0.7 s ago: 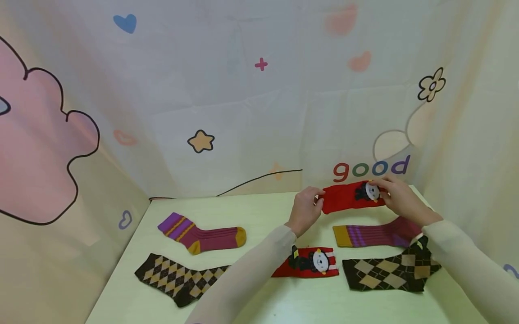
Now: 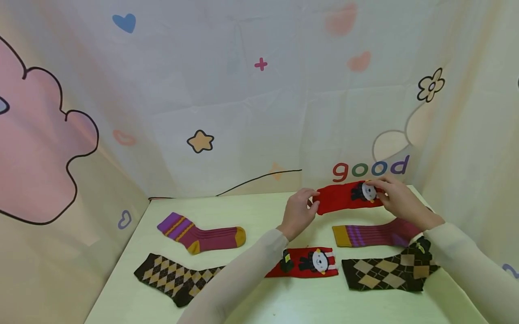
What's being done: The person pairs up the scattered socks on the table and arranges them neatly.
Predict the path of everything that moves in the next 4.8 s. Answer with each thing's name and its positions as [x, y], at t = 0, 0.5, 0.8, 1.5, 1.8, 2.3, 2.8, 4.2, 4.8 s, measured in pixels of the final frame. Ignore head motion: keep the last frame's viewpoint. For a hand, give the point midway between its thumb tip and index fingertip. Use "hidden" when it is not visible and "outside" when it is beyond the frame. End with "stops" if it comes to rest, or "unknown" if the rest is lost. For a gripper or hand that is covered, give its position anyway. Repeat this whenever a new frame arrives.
red sock with cartoon figure: [348, 197] [343, 197] [341, 199] [335, 201] [331, 202] [324, 205] [317, 208] [295, 226] [288, 236]
left hand: [319, 195] [313, 196] [309, 197] [302, 199] [298, 201] [290, 204] [282, 206] [261, 221] [255, 230]
right hand: [367, 188] [363, 187] [363, 189] [358, 193] [355, 194] [350, 196] [344, 200] [326, 216] [319, 226]

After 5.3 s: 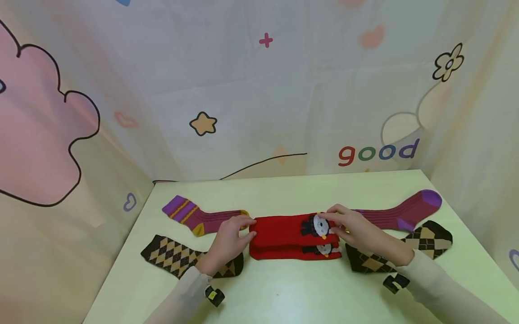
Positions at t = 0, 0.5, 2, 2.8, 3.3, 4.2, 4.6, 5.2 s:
red sock with cartoon figure: [292, 230] [292, 236] [294, 242] stops
left hand: [259, 223] [260, 230] [263, 238] [262, 238] [263, 238] [275, 238] [279, 244] [277, 248]
right hand: [323, 219] [322, 225] [323, 232] [325, 233] [325, 234] [314, 237] [312, 243] [314, 250]

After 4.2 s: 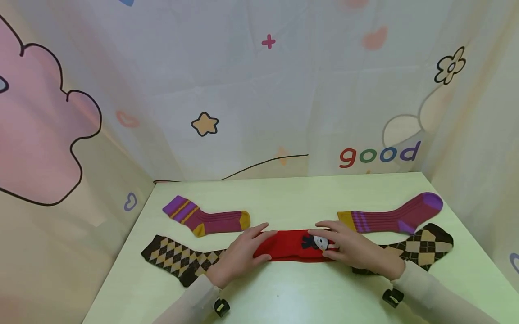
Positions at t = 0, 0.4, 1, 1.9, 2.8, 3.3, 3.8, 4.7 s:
red sock with cartoon figure: [294, 244] [294, 244] [294, 244] [293, 243] [292, 226] [292, 215] [292, 206] [289, 191]
red sock with cartoon figure: [296, 259] [296, 259] [296, 259] [294, 258] [293, 239] [293, 228] [293, 217] [290, 201]
left hand: [276, 239] [280, 245] [278, 249] [278, 247] [279, 231] [279, 220] [278, 211] [275, 197]
right hand: [315, 238] [312, 245] [315, 252] [315, 251] [314, 231] [312, 220] [310, 211] [310, 198]

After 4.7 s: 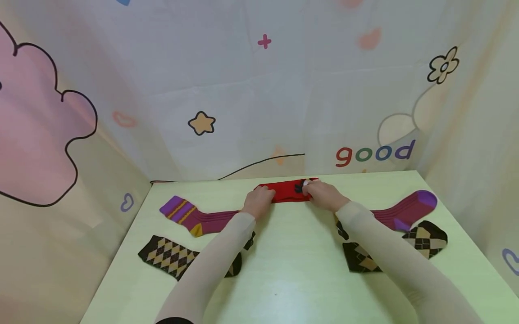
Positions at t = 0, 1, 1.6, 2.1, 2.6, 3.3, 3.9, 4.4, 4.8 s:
left hand: [272, 197] [278, 193] [278, 193] [278, 193] [271, 188] [245, 186] [221, 186] [209, 188] [201, 190]
right hand: [307, 197] [301, 190] [302, 189] [302, 189] [298, 186] [289, 185] [276, 185] [259, 190] [249, 195]

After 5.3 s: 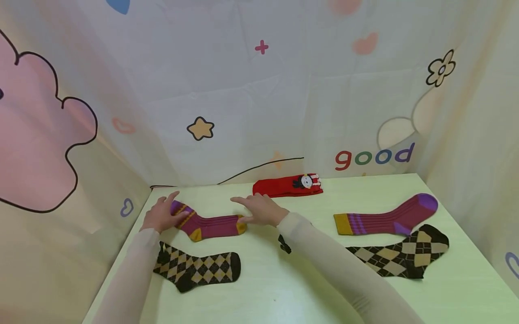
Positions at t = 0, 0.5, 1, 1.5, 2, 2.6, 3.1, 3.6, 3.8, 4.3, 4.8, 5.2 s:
left hand: [191, 200] [190, 205] [191, 207] [191, 207] [191, 207] [191, 208] [190, 208] [181, 202] [178, 202] [173, 200] [172, 197] [175, 196]
right hand: [239, 208] [233, 213] [232, 219] [233, 222] [234, 223] [233, 224] [235, 224] [235, 221] [235, 220] [237, 216] [242, 214] [247, 212]

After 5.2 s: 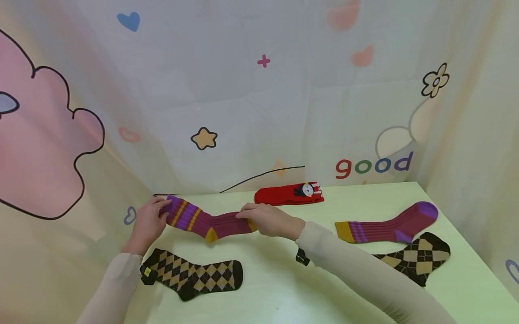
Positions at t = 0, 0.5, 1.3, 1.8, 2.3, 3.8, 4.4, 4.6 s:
purple sock with yellow stripes, heel and toe: [212, 226] [222, 222] [244, 221] [254, 223] [263, 224] [285, 246] [290, 256] [292, 259]
left hand: [178, 203] [185, 203] [201, 203] [208, 206] [216, 209] [236, 227] [241, 235] [244, 238]
right hand: [249, 219] [261, 215] [285, 213] [295, 212] [306, 212] [328, 228] [333, 237] [334, 239]

